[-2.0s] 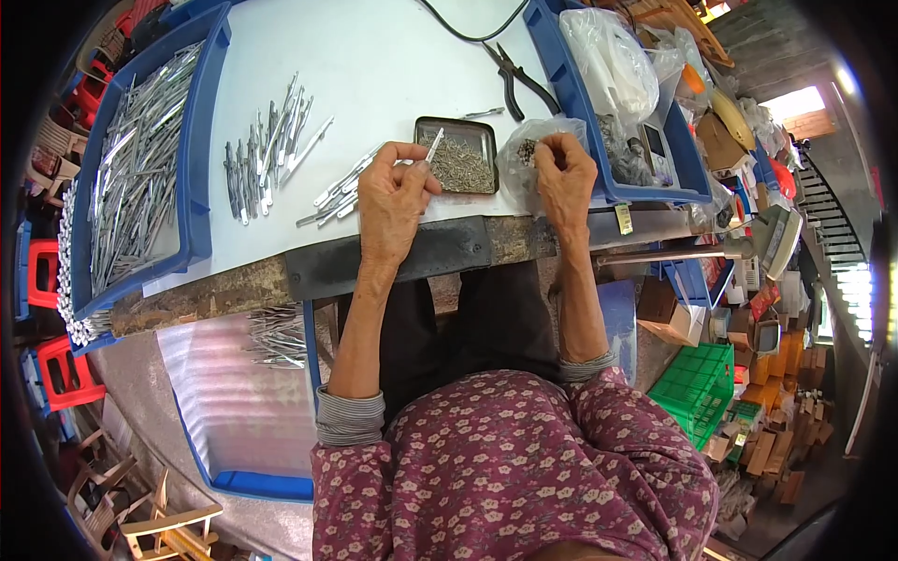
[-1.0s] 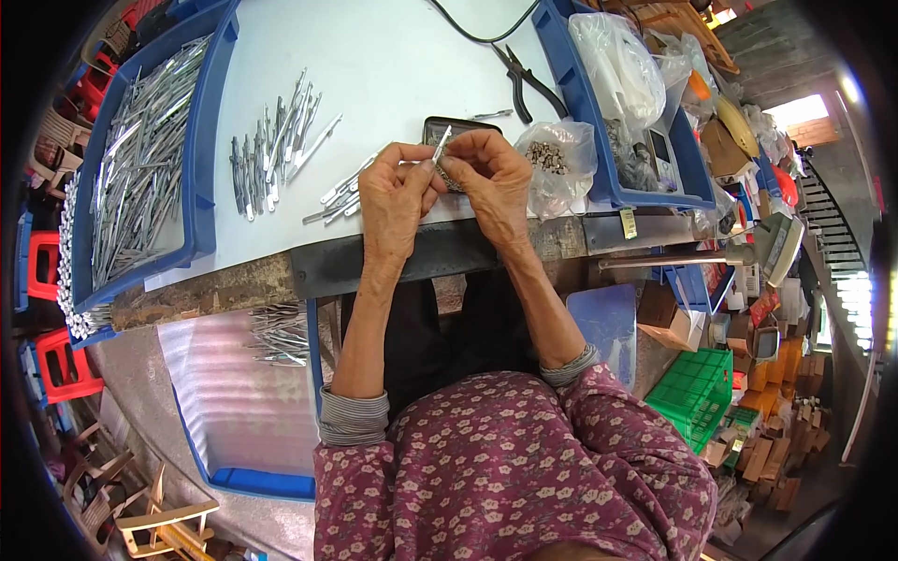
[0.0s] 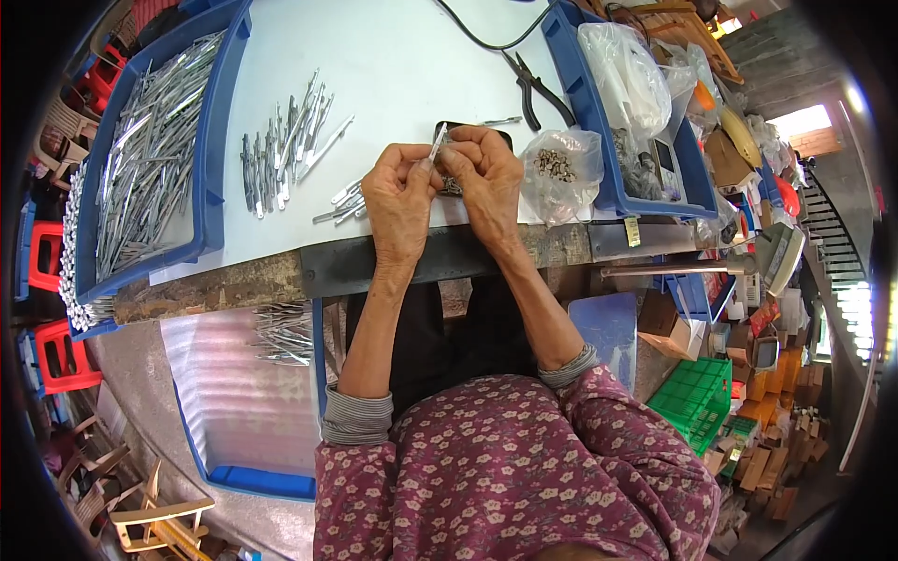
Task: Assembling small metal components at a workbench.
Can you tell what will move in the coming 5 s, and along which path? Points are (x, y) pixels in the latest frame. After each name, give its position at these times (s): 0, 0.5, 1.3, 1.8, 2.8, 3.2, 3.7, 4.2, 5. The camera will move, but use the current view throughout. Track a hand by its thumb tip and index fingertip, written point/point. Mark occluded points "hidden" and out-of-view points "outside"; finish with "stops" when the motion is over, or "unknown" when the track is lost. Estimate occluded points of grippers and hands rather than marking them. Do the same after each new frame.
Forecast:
thin silver metal rod: hidden hidden hidden hidden hidden hidden (432, 122) (452, 131) (457, 141)
left hand: (429, 160)/(436, 157) (432, 160)/(438, 155) (433, 158)/(438, 154) (420, 147)/(428, 143) (369, 173)/(364, 165) (363, 170)/(365, 162) (418, 143)/(428, 131) (448, 150)/(456, 142) (451, 156)/(461, 148)
right hand: (447, 154)/(453, 138) (447, 147)/(450, 139) (446, 148)/(446, 152) (454, 146)/(451, 159) (497, 177)/(497, 170) (471, 174)/(472, 167) (469, 167)/(475, 164) (467, 169)/(472, 163) (478, 150)/(478, 150)

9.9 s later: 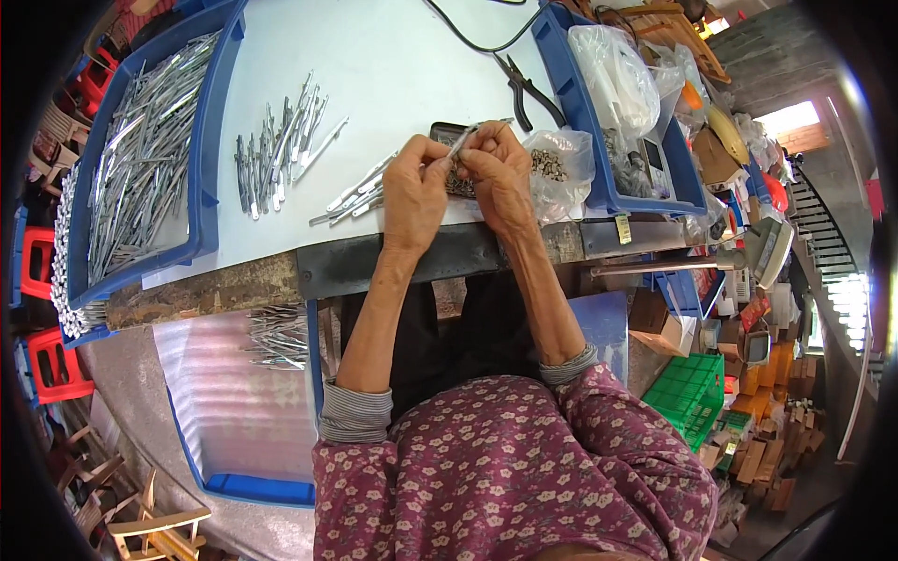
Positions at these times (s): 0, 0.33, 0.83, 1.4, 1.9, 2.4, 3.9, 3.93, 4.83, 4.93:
right hand: (466, 152)/(478, 139) (464, 153)/(477, 137) (462, 155)/(476, 140) (462, 155)/(475, 140) (462, 158)/(473, 141) (462, 160)/(471, 141) (476, 145)/(480, 123) (489, 146)/(491, 126) (538, 160)/(538, 159) (548, 159)/(549, 159)

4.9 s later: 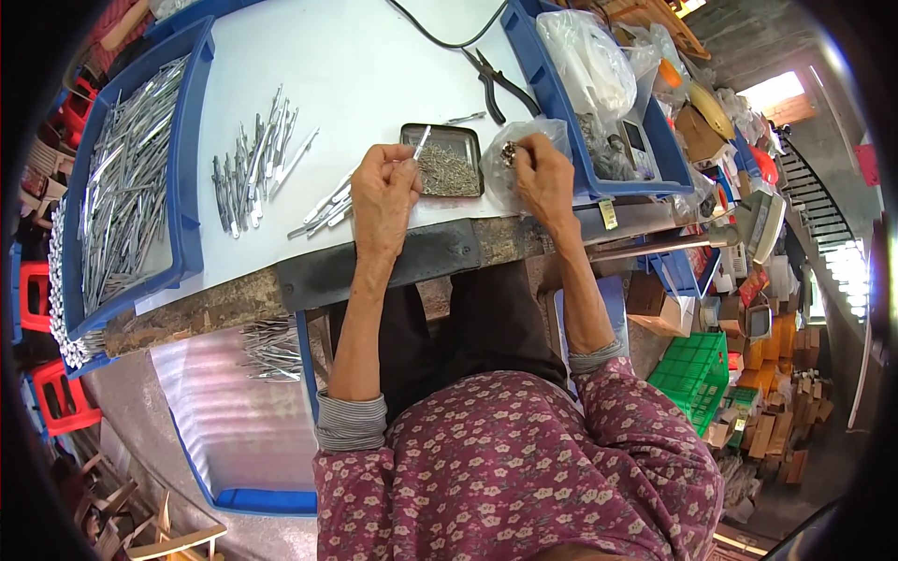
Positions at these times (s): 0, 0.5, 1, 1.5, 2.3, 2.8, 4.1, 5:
thin silver metal rod: (420, 146) (417, 143) (410, 144) (413, 144) (397, 148) (398, 150) (402, 139) (403, 143)
left hand: (413, 162)/(416, 159) (410, 160)/(413, 152) (405, 159)/(406, 151) (405, 159)/(406, 152) (389, 160)/(396, 158) (389, 161)/(395, 158) (397, 155)/(399, 147) (395, 155)/(398, 148)
right hand: (523, 149)/(525, 149) (442, 153)/(444, 147) (420, 156)/(422, 145) (419, 154)/(427, 135) (409, 152)/(414, 134) (409, 151)/(409, 143) (411, 140)/(409, 132) (405, 138)/(411, 154)

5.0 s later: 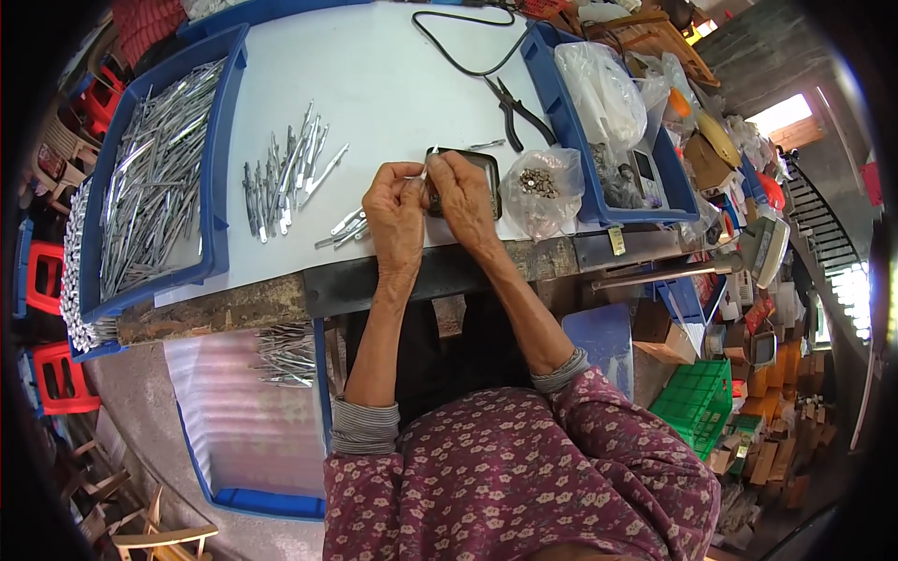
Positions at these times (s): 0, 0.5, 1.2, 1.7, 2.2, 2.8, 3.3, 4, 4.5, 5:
thin silver metal rod: hidden hidden hidden hidden hidden (376, 156) (441, 156) (445, 170) stops
left hand: (420, 178)/(424, 171) (422, 176)/(419, 178) (297, 161)/(299, 144) (357, 193)/(356, 190) (360, 191)/(356, 187) (365, 176)/(365, 158) (436, 171)/(443, 167) (442, 186)/(449, 180) stops
right hand: (431, 162)/(434, 177) (429, 162)/(439, 183) (467, 198)/(472, 196) (469, 205)/(471, 203) (470, 195)/(471, 189) (453, 190)/(456, 185) (461, 182)/(462, 182) (463, 180)/(460, 180) (465, 184)/(460, 175) (465, 182)/(460, 170)

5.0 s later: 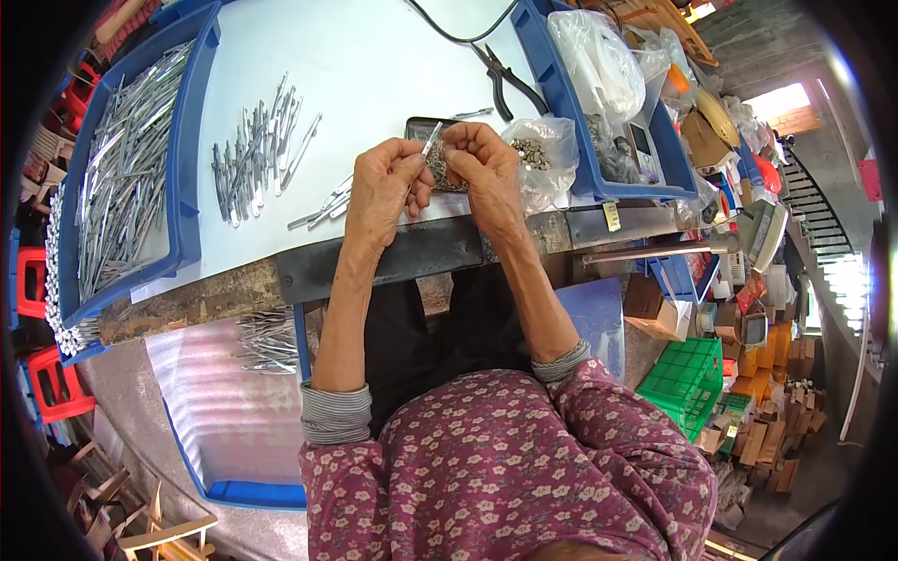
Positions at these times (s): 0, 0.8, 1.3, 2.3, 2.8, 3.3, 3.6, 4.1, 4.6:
right hand: (450, 152)/(444, 139) (450, 156)/(457, 132) (453, 158)/(462, 136) (453, 153)/(467, 131) (462, 148)/(465, 127) (524, 159)/(525, 151) (522, 151)/(526, 151) (477, 146)/(475, 139) (430, 150)/(439, 133)

